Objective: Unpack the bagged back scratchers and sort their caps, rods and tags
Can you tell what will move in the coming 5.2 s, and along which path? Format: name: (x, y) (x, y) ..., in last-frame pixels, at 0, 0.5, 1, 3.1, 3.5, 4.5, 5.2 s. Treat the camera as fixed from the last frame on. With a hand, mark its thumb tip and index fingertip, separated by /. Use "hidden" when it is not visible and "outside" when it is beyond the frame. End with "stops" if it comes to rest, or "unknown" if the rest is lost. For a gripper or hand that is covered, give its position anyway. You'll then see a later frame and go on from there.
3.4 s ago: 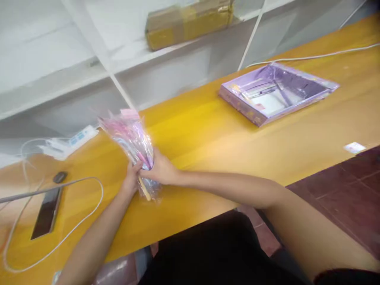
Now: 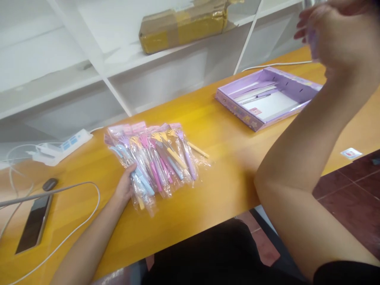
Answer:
bunch of bagged back scratchers: (153, 159) (154, 160) (157, 160) (97, 169) (88, 171) stops
purple back scratcher with metal rod: (186, 155) (186, 155) (188, 158) (113, 166) (113, 156) (111, 147) (118, 153)
purple handle cap: (192, 169) (192, 169) (194, 171) (116, 181) (117, 183) hidden (117, 177)
pink paper tag: (176, 126) (173, 127) (171, 128) (106, 138) (106, 134) hidden (122, 125)
clear plastic bag: (186, 155) (186, 155) (188, 158) (113, 166) (113, 156) (111, 147) (119, 155)
yellow back scratcher: (190, 145) (190, 145) hidden (119, 158) (120, 158) (122, 153) (123, 150)
clear plastic bag: (193, 147) (193, 147) hidden (120, 160) (121, 159) (122, 155) (124, 152)
left hand: (138, 164)/(138, 165) (138, 165)/(140, 165) (141, 161)/(135, 156) (69, 164)/(55, 163) (116, 157)/(115, 149) (120, 156)/(122, 149) (127, 147)/(120, 141)
right hand: (310, 15)/(293, 22) (231, 82)/(224, 90) (168, 154)/(169, 128) (120, 160)/(115, 149) (122, 158)/(118, 151) (123, 150)/(115, 144) (122, 140)/(131, 142)

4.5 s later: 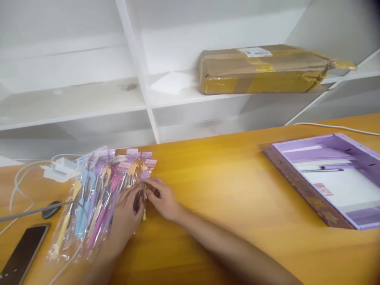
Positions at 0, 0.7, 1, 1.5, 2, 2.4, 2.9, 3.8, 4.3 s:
purple back scratcher with metal rod: (133, 180) (143, 198) (178, 232) (193, 260) (192, 260) (194, 260) (197, 271) (186, 238) (201, 238)
purple handle cap: hidden (135, 235) (174, 266) outside outside outside outside (188, 279) (205, 281)
pink paper tag: hidden (158, 165) (192, 184) (199, 207) (194, 208) (192, 207) (200, 216) (206, 221) (207, 262)
clear plastic bag: (133, 180) (145, 210) (186, 253) (198, 262) (195, 261) (197, 261) (201, 270) (192, 251) (208, 254)
yellow back scratcher: (144, 192) (146, 186) stops
left hand: (141, 197)/(147, 188) (155, 192)/(147, 177) (192, 212)/(186, 201) (189, 210)/(190, 206) (190, 210)/(190, 208) (189, 209)/(189, 205) (195, 218)/(196, 214) (183, 206)/(182, 200) (201, 237)/(201, 220)
right hand: (148, 192)/(140, 180) (154, 187)/(160, 184) (188, 203)/(185, 194) (197, 218)/(193, 211) (201, 212)/(195, 212) (203, 217)/(189, 205) (203, 203)/(203, 208) (204, 200)/(206, 205) (205, 208)/(209, 218)

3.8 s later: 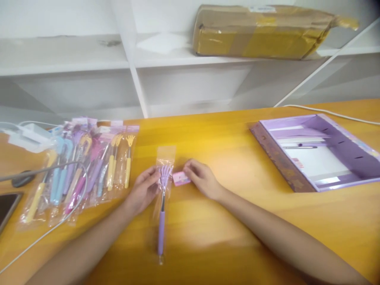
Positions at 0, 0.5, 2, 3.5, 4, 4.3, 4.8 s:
purple back scratcher with metal rod: (163, 200) (178, 199) (201, 187) (188, 173) (191, 172) (194, 169) (195, 166)
purple handle cap: (161, 233) (177, 232) (181, 199) (178, 190) (178, 190) (180, 187) (181, 184)
pink paper tag: (181, 178) (177, 208) stops
clear plastic bag: (163, 203) (177, 204) (236, 156) (253, 151) (256, 153) stops
left hand: (163, 172)/(163, 170) (177, 197)/(180, 185) (175, 199)/(183, 212) (175, 193)/(169, 208) (179, 195)/(172, 208) (177, 191)/(169, 205) (178, 188)/(166, 201)
right hand: (184, 167)/(186, 174) (183, 173)/(188, 183) (277, 130)/(267, 138) (247, 130)/(245, 125) (174, 180)/(185, 191) (179, 173)/(192, 185) (183, 165)/(194, 179)

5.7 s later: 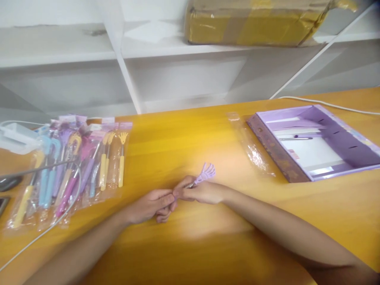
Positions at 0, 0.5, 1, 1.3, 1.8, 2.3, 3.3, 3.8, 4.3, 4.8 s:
purple back scratcher with metal rod: (194, 184) (197, 187) (208, 191) (212, 198) (228, 243) (360, 206) (210, 136) (209, 135) (212, 139) (212, 139)
purple handle cap: (175, 196) (178, 199) (184, 209) (180, 209) (186, 235) (125, 192) (175, 162) stops
yellow back scratcher: (122, 154) (122, 154) (122, 154) (122, 154) (122, 154) (122, 154) (122, 154) (120, 157) (164, 236) (154, 239)
pink paper tag: (125, 126) (125, 126) (125, 126) (125, 126) (125, 126) (125, 126) (125, 126) (124, 127) (189, 170) (180, 183)
clear plastic bag: (122, 157) (122, 157) (122, 157) (122, 157) (122, 157) (122, 157) (122, 157) (120, 160) (161, 234) (149, 240)
left hand: (176, 196)/(172, 209) (178, 201)/(167, 213) (181, 208)/(168, 220) (179, 213)/(173, 220) (173, 220)/(172, 232) (135, 190)/(130, 195) (177, 161)/(176, 150) (122, 148)/(116, 136) unknown
right hand: (171, 194)/(179, 209) (180, 200)/(196, 203) (192, 205)/(215, 203) (190, 204)/(210, 210) (205, 242)/(224, 253) (314, 189)/(319, 215) (210, 138)/(213, 138) (210, 138)/(212, 138) (186, 181)/(188, 166) (186, 186)/(191, 174)

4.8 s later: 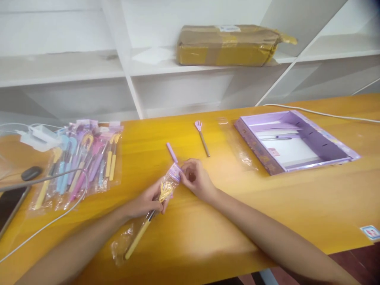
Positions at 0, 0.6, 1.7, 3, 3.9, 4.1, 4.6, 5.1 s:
yellow back scratcher: (151, 215) (151, 216) (151, 221) (152, 223) (192, 187) (185, 177) (168, 186) (173, 184)
pink paper tag: (175, 173) (177, 176) (179, 185) (162, 190) stops
clear plastic bag: (147, 217) (147, 217) (148, 222) (155, 220) (196, 181) (201, 153) (205, 104) (262, 89)
left hand: (164, 209)/(175, 179) (166, 212)/(179, 185) (170, 219)/(177, 209) (165, 222)/(180, 212) (169, 213)/(177, 210) (165, 206)/(176, 204) (170, 205)/(172, 214) (171, 203)/(172, 210)
right hand: (179, 175)/(183, 165) (184, 170)/(183, 172) (184, 178)/(181, 182) (178, 192)/(175, 191) (231, 142)/(218, 155) (231, 120)/(217, 136) (197, 137)/(195, 143) (263, 107)/(259, 108)

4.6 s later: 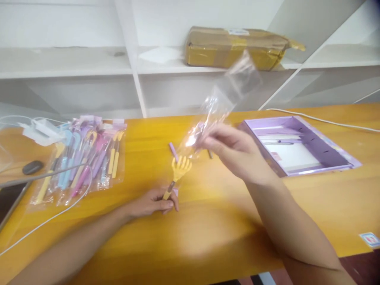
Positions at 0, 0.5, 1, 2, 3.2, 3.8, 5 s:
yellow back scratcher: (172, 185) (177, 183) (178, 183) (179, 181) (180, 179) (179, 180) (182, 177)
clear plastic bag: (218, 103) (271, 93) (235, 145) stops
left hand: (175, 204)/(176, 213) (176, 202)/(176, 210) (175, 200)/(176, 208) (173, 198)/(176, 207) (173, 192)/(176, 206) (172, 191)/(171, 204) (173, 189)/(165, 202)
right hand: (210, 136)/(206, 142) (271, 110)/(267, 111) (264, 116)/(256, 110) (229, 142)/(232, 139) (175, 193)/(185, 199) (166, 191)/(174, 201) (167, 187)/(176, 197)

